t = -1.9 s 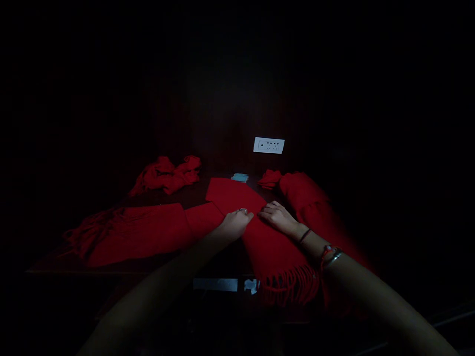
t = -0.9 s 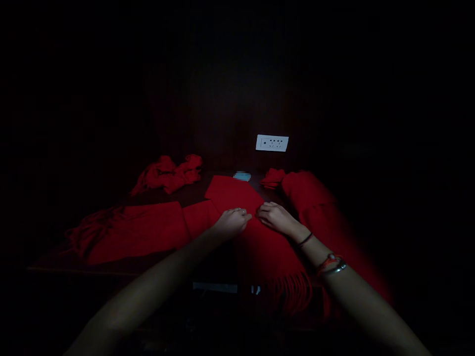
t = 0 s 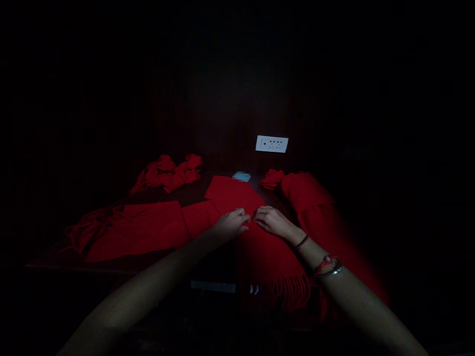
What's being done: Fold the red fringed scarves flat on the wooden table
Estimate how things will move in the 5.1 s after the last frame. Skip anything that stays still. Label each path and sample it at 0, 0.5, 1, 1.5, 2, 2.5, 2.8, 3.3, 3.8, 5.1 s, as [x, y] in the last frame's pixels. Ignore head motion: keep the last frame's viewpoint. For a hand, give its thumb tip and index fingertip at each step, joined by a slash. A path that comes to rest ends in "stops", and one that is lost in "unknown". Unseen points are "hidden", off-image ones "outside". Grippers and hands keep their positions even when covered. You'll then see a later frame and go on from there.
left hand: [246, 229]/[247, 225] [241, 223]/[246, 227] [238, 218]/[245, 220] [246, 232]/[252, 216] [242, 224]/[253, 224] [234, 229]/[250, 232] [234, 229]/[247, 226] [232, 230]/[235, 233] [246, 228]/[253, 217] [237, 218]/[224, 200]
right hand: [256, 221]/[254, 223] [259, 222]/[255, 225] [267, 212]/[262, 208] [271, 220]/[258, 214] [266, 212]/[266, 213] [270, 211]/[268, 216] [269, 211]/[266, 214] [273, 216]/[270, 217] [270, 211]/[269, 208] [242, 209]/[246, 197]

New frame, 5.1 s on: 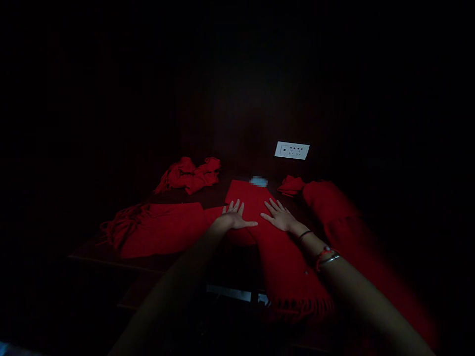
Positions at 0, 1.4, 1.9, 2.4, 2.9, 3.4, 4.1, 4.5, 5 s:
red fringed scarf: [251, 209] [254, 215] [255, 214] [256, 213] [257, 213] [257, 213] [259, 210] [260, 213] [261, 213]
left hand: [257, 224]/[243, 205] [250, 228]/[255, 218] [261, 240]/[271, 231] [262, 243]/[268, 241] [261, 241]/[265, 244] [259, 237]/[269, 236] [266, 232]/[273, 226] [264, 247]/[270, 228] unknown
right hand: [261, 215]/[264, 203] [263, 234]/[264, 236] [285, 234]/[273, 230] [286, 234]/[281, 230] [287, 230]/[284, 230] [291, 223]/[289, 221] [298, 217]/[291, 217] [284, 232]/[283, 216] [273, 226]/[274, 212]

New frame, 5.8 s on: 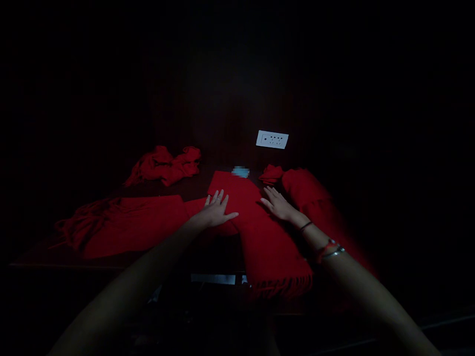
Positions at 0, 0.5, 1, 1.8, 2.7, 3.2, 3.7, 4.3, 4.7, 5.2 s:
left hand: [239, 214]/[228, 196] [241, 237]/[245, 209] [248, 228]/[255, 213] [245, 231]/[251, 212] [240, 231]/[253, 218] [245, 237]/[252, 216] [244, 235]/[252, 215] unknown
right hand: [260, 201]/[263, 190] [267, 244]/[255, 230] [279, 220]/[280, 221] [278, 217]/[276, 211] [267, 238]/[269, 219] [263, 238]/[265, 218] [261, 231]/[264, 212] [268, 230]/[272, 215] [270, 239]/[265, 222] [263, 237]/[260, 220]

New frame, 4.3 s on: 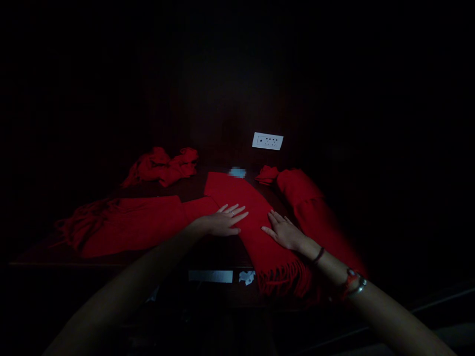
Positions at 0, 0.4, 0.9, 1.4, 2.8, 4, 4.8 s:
right hand: [263, 228]/[268, 214] [265, 236]/[261, 220] [258, 235]/[256, 218] [255, 220]/[254, 204] [239, 197]/[239, 189] [266, 228]/[265, 209] [235, 211]/[236, 201]

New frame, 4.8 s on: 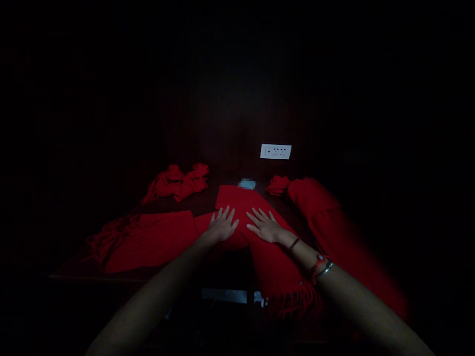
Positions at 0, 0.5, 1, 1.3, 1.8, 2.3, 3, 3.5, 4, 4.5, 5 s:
red fringed scarf: [243, 214] [239, 211] [242, 212] [242, 214] [238, 217] [240, 212] [231, 220] [238, 215] [235, 216] [232, 216] [235, 214]
left hand: [238, 221]/[233, 211] [237, 218]/[231, 208] [239, 223]/[230, 211] [236, 232]/[229, 217] [230, 230]/[220, 217] [236, 220]/[231, 209] [216, 229]/[210, 217] [228, 225]/[226, 214] [209, 223]/[200, 214] [218, 221]/[211, 212] [221, 225]/[216, 215]
right hand: [245, 225]/[246, 213] [240, 211]/[243, 200] [248, 225]/[247, 213] [253, 233]/[248, 221] [247, 223]/[245, 211] [244, 225]/[242, 214] unknown

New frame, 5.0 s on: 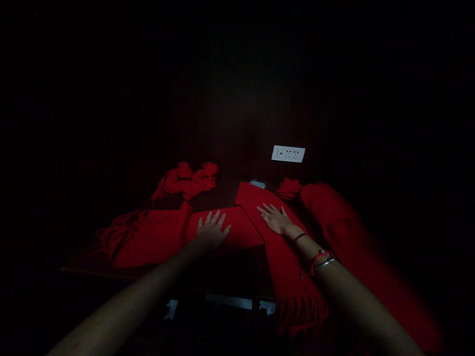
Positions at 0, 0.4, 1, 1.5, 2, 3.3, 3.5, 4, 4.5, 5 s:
red fringed scarf: [245, 217] [248, 215] [243, 218] [235, 225] [257, 219] [232, 224] [227, 222] [227, 226] [230, 225] [232, 225]
left hand: [230, 227]/[225, 216] [247, 219]/[240, 207] [236, 230]/[232, 215] [149, 229]/[151, 222] [262, 189]/[264, 174] [208, 188]/[211, 186] [187, 159]/[189, 157] [216, 200]/[209, 186] [214, 194]/[222, 185] [178, 191]/[177, 188]
right hand: [262, 215]/[259, 208] [255, 214]/[251, 204] [249, 221]/[248, 208] [240, 227]/[241, 216] [274, 182]/[266, 182] [246, 250]/[235, 235] stops

